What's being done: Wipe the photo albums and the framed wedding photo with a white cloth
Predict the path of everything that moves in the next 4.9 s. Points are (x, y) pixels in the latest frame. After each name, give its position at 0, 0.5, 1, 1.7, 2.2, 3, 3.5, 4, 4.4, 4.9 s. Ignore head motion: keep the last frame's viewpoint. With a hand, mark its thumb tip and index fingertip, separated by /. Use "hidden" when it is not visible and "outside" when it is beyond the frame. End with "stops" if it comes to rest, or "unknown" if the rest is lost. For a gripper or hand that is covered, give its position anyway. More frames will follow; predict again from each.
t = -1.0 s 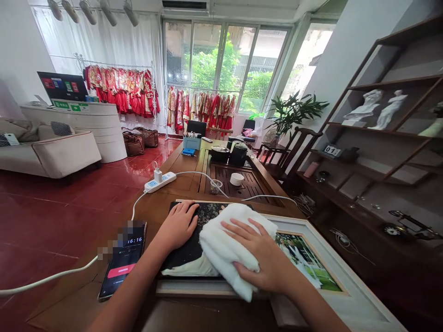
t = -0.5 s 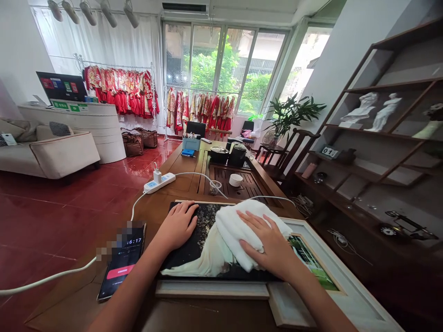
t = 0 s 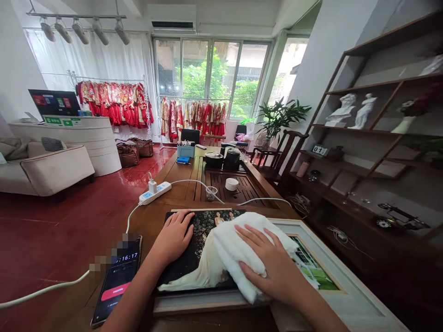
white cloth: (251, 251) (245, 233) (258, 257) (254, 249) (251, 241) (242, 236) (224, 258) (248, 233) (222, 258) (248, 233)
right hand: (243, 267)/(234, 234) (234, 240)/(230, 215) (242, 268)/(235, 235) (238, 259)/(234, 228) (236, 247)/(233, 222) (236, 247)/(228, 220) (225, 287)/(206, 244) (237, 239)/(232, 216) (220, 286)/(204, 244) (237, 238)/(233, 216)

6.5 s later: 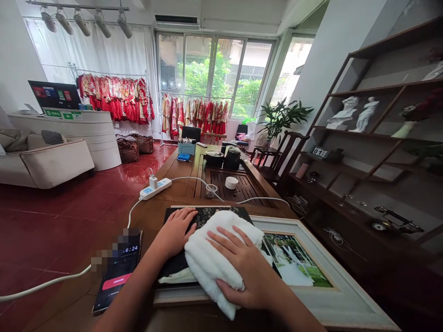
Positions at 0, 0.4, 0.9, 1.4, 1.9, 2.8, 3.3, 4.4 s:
white cloth: (221, 256) (242, 233) (223, 253) (246, 232) (221, 258) (215, 261) (240, 236) (245, 221)
right hand: (221, 287)/(205, 243) (234, 244)/(229, 216) (224, 287)/(207, 240) (239, 245)/(235, 214) (223, 292)/(205, 245) (218, 299)/(198, 249) (235, 253)/(226, 221) (237, 228)/(235, 206)

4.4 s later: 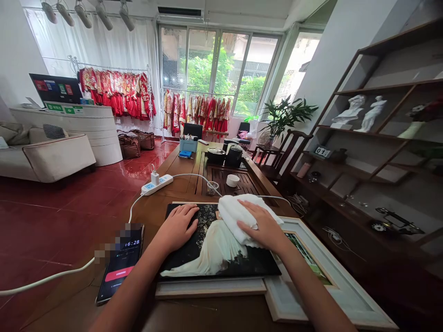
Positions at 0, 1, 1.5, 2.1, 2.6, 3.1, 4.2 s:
white cloth: (247, 219) (250, 230) (232, 246) (244, 230) (238, 241) (230, 259) (300, 255)
right hand: (239, 225)/(237, 203) (241, 239)/(238, 213) (231, 274)/(218, 235) (230, 244)/(228, 216) (231, 260)/(224, 227) (226, 320)/(213, 251) (295, 284)/(297, 253)

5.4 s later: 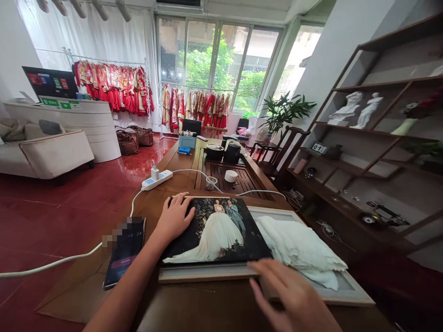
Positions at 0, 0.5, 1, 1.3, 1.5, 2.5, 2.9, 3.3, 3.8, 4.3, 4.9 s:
dark wedding photo panel with white back and gold stand: (217, 231) (217, 231) (217, 231) (217, 231) (216, 231) (218, 227) (225, 222) (223, 218) (219, 196) (254, 195) (224, 221)
left hand: (193, 209)/(194, 200) (183, 207)/(180, 198) (143, 242)/(143, 233) (151, 241)/(147, 230) (170, 234)/(166, 224) (172, 219)/(170, 205) (175, 213)/(175, 203) (177, 208)/(175, 197) (187, 193)/(199, 179) (220, 207)/(228, 188) (199, 210)/(201, 204)

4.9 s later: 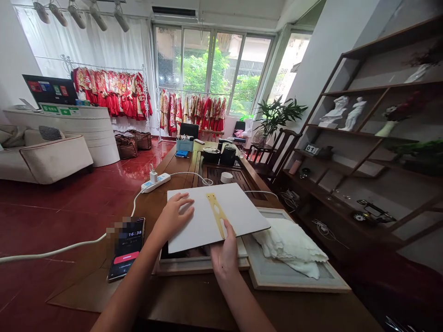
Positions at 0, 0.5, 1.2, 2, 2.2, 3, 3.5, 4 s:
dark wedding photo panel with white back and gold stand: (215, 217) (212, 221) (210, 222) (208, 226) (208, 227) (209, 231) stops
left hand: (193, 209)/(195, 203) (192, 215)/(193, 211) (189, 216)/(192, 208) (188, 218)/(190, 212) (189, 218)/(191, 211) (190, 221)/(190, 213) (178, 203)/(173, 196) (174, 201)/(171, 201)
right hand: (226, 219)/(220, 210) (221, 224)/(220, 216) (217, 225)/(221, 218) (217, 245)/(220, 254) (217, 250)/(219, 259) (216, 254)/(216, 270) (218, 256)/(222, 267) unknown

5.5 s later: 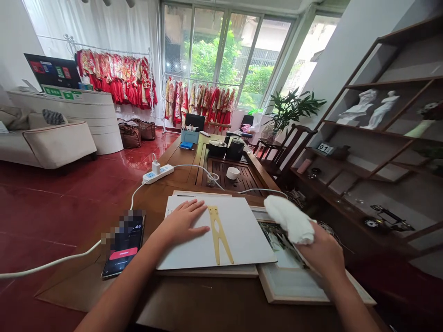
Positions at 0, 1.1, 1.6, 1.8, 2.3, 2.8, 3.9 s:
white cloth: (291, 219) (248, 236) (237, 209) (233, 212) (235, 210) (219, 227) (233, 214)
left hand: (208, 229)/(208, 206) (209, 230)/(207, 205) (208, 231)/(207, 206) (208, 231)/(209, 207) (195, 224)/(206, 207) (189, 209)/(197, 201) (188, 208)/(197, 201)
right hand: (293, 234)/(295, 219) (252, 240)/(255, 237) (236, 223)/(228, 202) (233, 231)/(223, 205) (235, 228)/(226, 204) (229, 252)/(211, 225) (232, 233)/(223, 208)

